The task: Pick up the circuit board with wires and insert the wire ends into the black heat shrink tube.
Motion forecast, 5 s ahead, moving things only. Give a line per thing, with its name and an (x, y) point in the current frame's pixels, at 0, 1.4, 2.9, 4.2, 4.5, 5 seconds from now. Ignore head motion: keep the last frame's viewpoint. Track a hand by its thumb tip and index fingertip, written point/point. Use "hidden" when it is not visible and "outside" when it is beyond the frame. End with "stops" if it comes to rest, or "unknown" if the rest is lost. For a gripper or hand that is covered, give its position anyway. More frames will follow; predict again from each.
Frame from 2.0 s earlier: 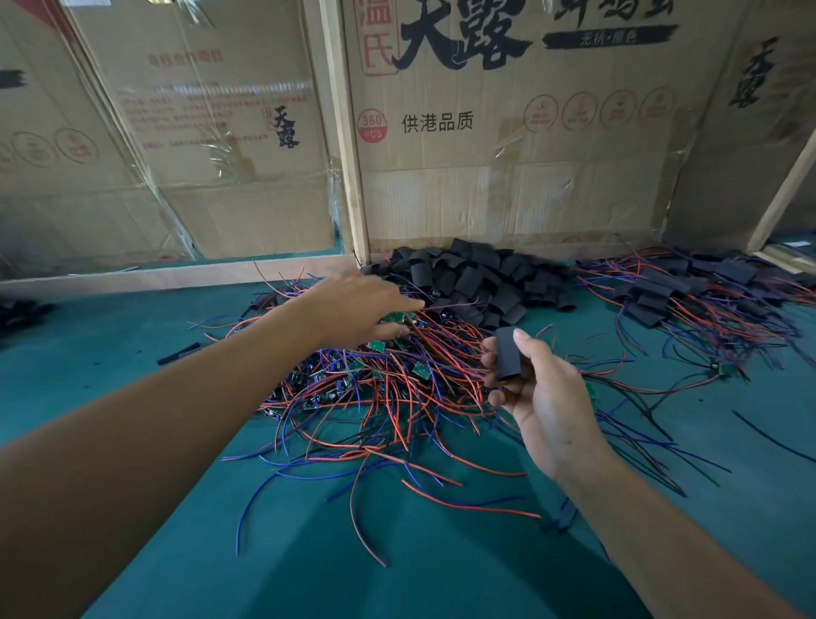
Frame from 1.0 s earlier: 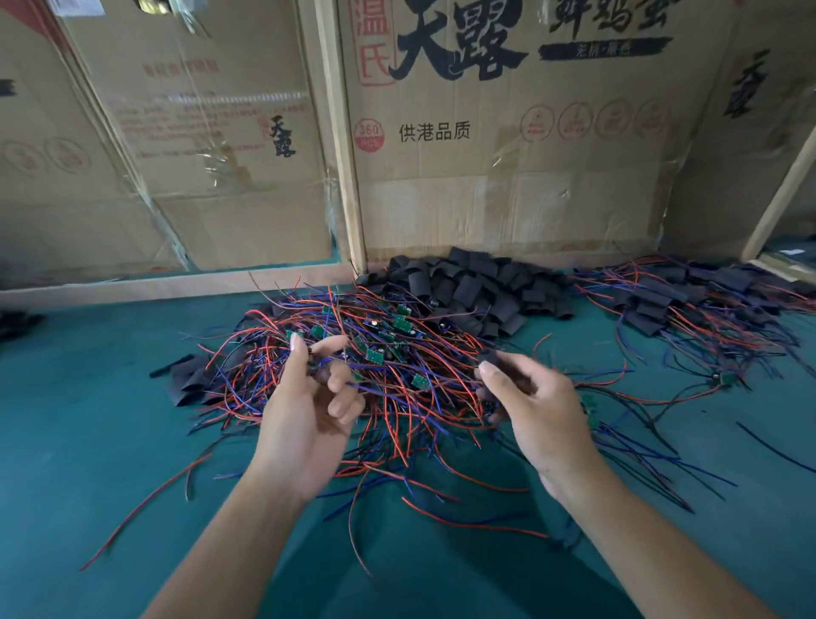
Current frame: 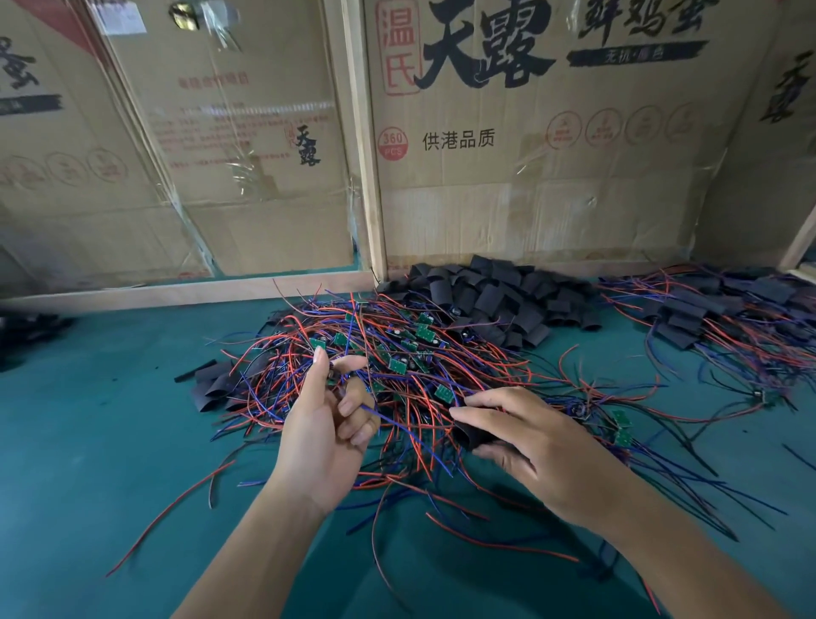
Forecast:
black heat shrink tube: (472, 434) (483, 421) (477, 429) (466, 445) (464, 450) (465, 453)
circuit board with wires: (337, 382) (420, 409) (450, 423) (445, 442) (445, 446) (453, 451)
left hand: (321, 347)/(361, 363) (417, 391)/(438, 374) (444, 420)/(449, 417) (442, 442)/(440, 440) (449, 447)/(433, 448) (447, 450)/(444, 443)
right hand: (479, 450)/(455, 410) (469, 436)/(472, 397) (467, 441)/(463, 405) (455, 461)/(447, 421) (455, 468)/(443, 424) (457, 470)/(447, 435)

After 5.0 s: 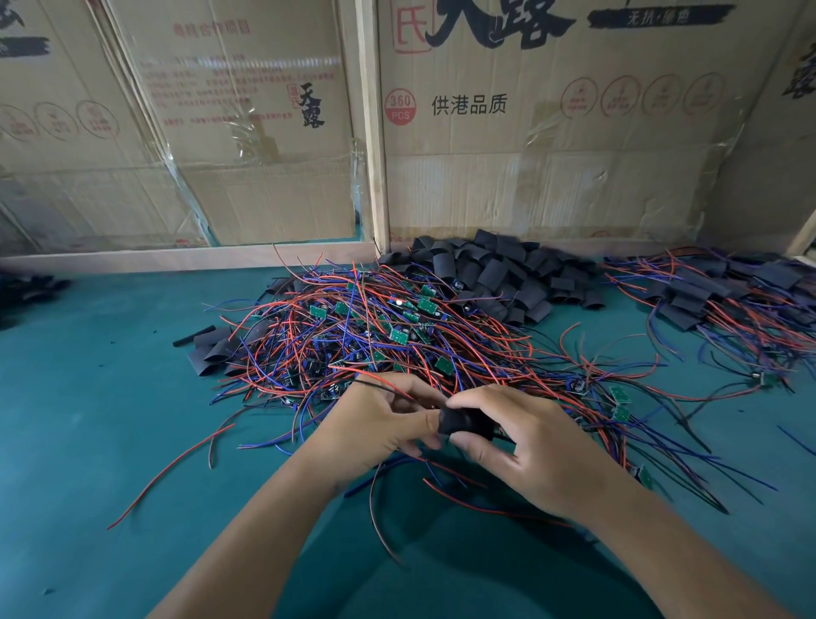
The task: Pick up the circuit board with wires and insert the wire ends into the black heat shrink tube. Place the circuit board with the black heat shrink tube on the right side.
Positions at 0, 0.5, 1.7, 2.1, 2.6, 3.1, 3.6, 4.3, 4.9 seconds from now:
black heat shrink tube: (465, 421) (479, 405) hidden hidden hidden hidden hidden hidden hidden
circuit board with wires: (453, 419) (468, 406) hidden hidden hidden hidden hidden hidden hidden
black heat shrink tube: hidden hidden hidden (537, 286) (453, 397) (484, 383) (523, 353) (571, 332) (493, 383)
circuit board with wires: hidden hidden hidden hidden hidden hidden hidden (349, 329) (320, 323)
left hand: (447, 419)/(444, 411) (456, 407)/(456, 395) (424, 380)/(421, 376) (426, 377)/(422, 381) (465, 429)/(465, 384) (432, 378)/(420, 355) (407, 333)/(401, 311) (355, 332)/(347, 314) (344, 329)/(314, 311)
right hand: (456, 437)/(448, 403) (467, 413)/(462, 398) (508, 310)/(526, 305) (528, 289)/(536, 280) (441, 408)/(449, 409) (484, 388)/(471, 381) (513, 358)/(512, 353) (558, 335)/(561, 332) (477, 397)/(477, 375)

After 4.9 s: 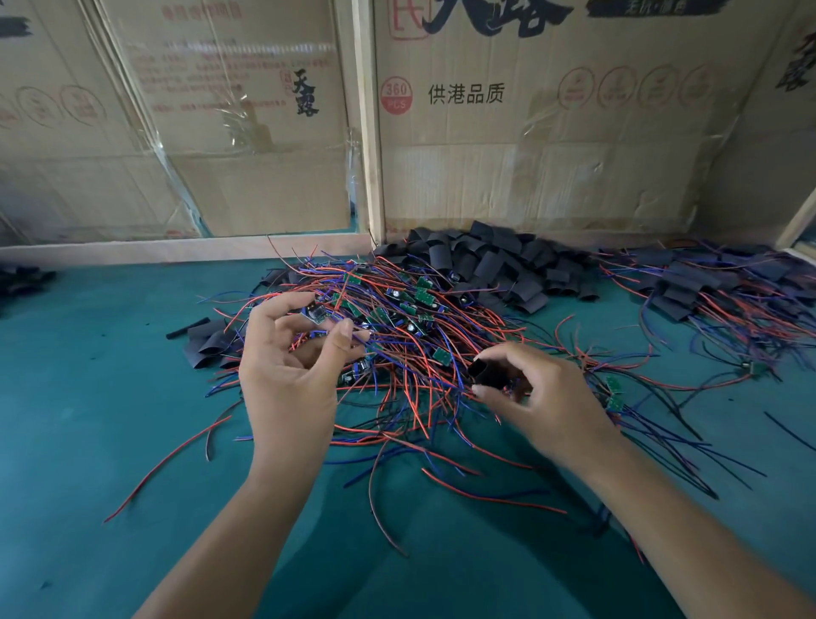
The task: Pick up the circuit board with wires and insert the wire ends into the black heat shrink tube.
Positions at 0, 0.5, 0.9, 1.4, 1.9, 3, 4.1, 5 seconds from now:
black heat shrink tube: (491, 374) (473, 390) (463, 399) (452, 406) (450, 404) (477, 372) (481, 371) (479, 380)
circuit board with wires: (319, 314) (319, 308) (323, 309) (320, 309) (326, 313) (451, 359) (465, 364) (468, 374)
left hand: (343, 320)/(313, 302) (343, 320)/(314, 298) (348, 324)/(317, 298) (345, 320)/(313, 297) (351, 324)/(319, 301) (435, 378)/(447, 345) (443, 378)/(461, 363) (429, 367)/(468, 372)
right hand: (475, 387)/(475, 366) (465, 407)/(458, 375) (456, 414)/(450, 382) (444, 425)/(441, 393) (434, 420)/(445, 384) (461, 386)/(462, 350) (468, 380)/(467, 347) (464, 388)/(460, 356)

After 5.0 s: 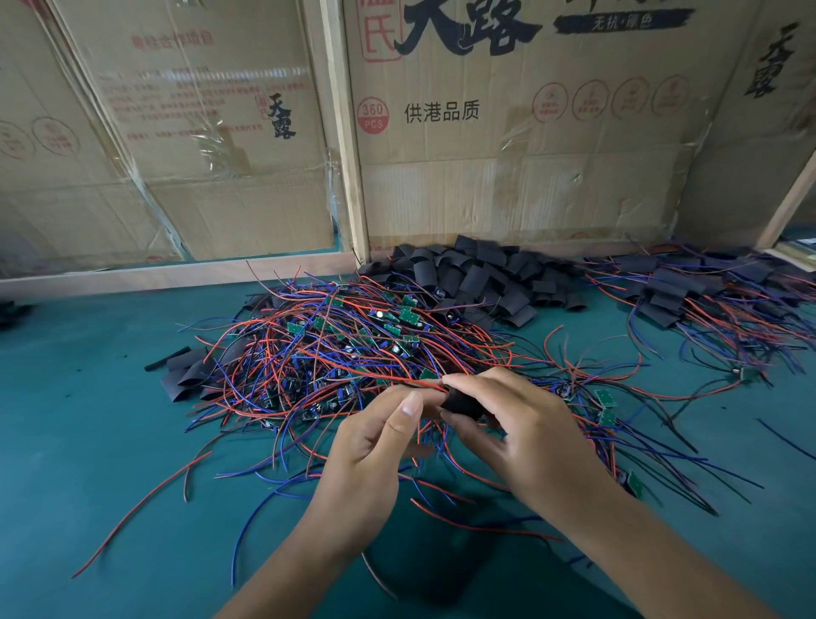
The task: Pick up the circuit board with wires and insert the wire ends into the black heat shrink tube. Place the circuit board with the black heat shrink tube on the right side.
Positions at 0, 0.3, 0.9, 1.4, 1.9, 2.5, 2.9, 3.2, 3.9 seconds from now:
black heat shrink tube: (464, 403) (463, 404) (467, 405) (522, 346) (667, 226) hidden hidden hidden hidden
circuit board with wires: (453, 398) (453, 401) (458, 402) (514, 346) (661, 226) hidden hidden hidden hidden
left hand: (410, 395)/(452, 396) (416, 397)/(454, 393) (425, 403)/(446, 399) (451, 443)/(455, 429) (455, 450)/(453, 463) (445, 443)/(438, 459) (445, 450)/(440, 463) (452, 453)/(444, 466) (441, 430)/(414, 355)
right hand: (450, 412)/(445, 379) (451, 414)/(446, 381) (457, 414)/(466, 397) (509, 351)/(524, 340) (673, 239)/(694, 213) (482, 296)/(498, 287) (457, 292)/(471, 294) (448, 305)/(440, 303) (430, 350)/(453, 372)

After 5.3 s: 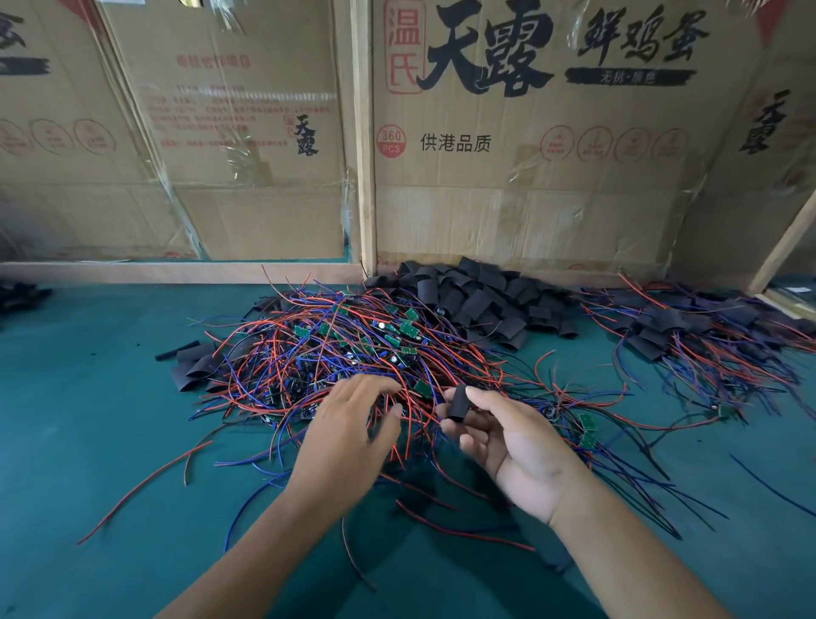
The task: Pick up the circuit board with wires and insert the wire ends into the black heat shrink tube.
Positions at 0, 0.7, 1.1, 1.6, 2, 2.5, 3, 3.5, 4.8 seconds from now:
black heat shrink tube: (459, 402) (494, 408) (527, 396) (522, 396) (510, 399) (504, 400) (498, 407) (561, 379) (535, 389)
circuit board with red wires: hidden hidden (406, 301) (360, 359) (362, 369) (356, 375) (362, 359) (386, 369) (371, 513)
left hand: (398, 409)/(400, 393) (418, 353)/(416, 343) (413, 306)/(409, 290) (352, 353)/(374, 351) (354, 360)/(378, 353) (356, 354)/(371, 355) (367, 386)/(381, 343) (387, 376)/(405, 380) (408, 371)/(406, 357)
right hand: (463, 393)/(443, 398) (499, 376)/(459, 397) (562, 370)/(494, 375) (539, 370)/(487, 375) (517, 366)/(476, 383) (502, 365)/(475, 387) (493, 370)/(467, 387) (568, 350)/(532, 363) (539, 357)/(508, 377)

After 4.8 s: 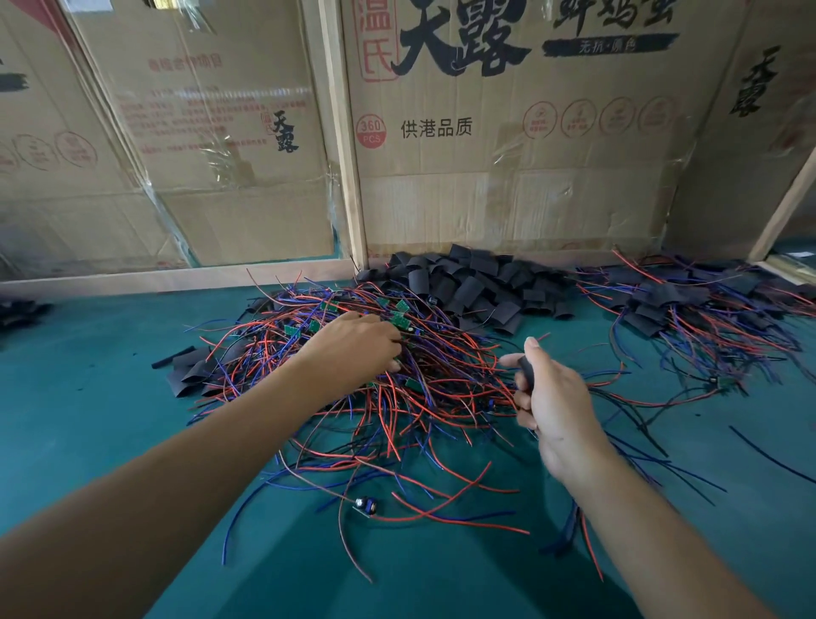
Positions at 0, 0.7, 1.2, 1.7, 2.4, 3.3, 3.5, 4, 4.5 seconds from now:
black heat shrink tube: (527, 373) (548, 366) (526, 378) (495, 383) (453, 404) (433, 413) (432, 415) (447, 407) (449, 395)
circuit board with wires: hidden (325, 244) (366, 368) (333, 355) (299, 354) (299, 348) (300, 346) (386, 383) (422, 387)
left hand: (400, 362)/(398, 349) (351, 226)/(352, 258) (360, 344)/(388, 355) (327, 336)/(345, 349) (280, 327)/(305, 344) (279, 325)/(305, 339) (284, 323)/(307, 337) (383, 358)/(399, 373) (417, 387)/(417, 374)
right hand: (528, 340)/(499, 362) (557, 338)/(531, 347) (532, 343)/(503, 360) (493, 353)/(464, 362) (431, 420)/(432, 389) (422, 422)/(410, 398) (418, 425)/(411, 401) (424, 415)/(428, 398) (423, 409)/(432, 375)

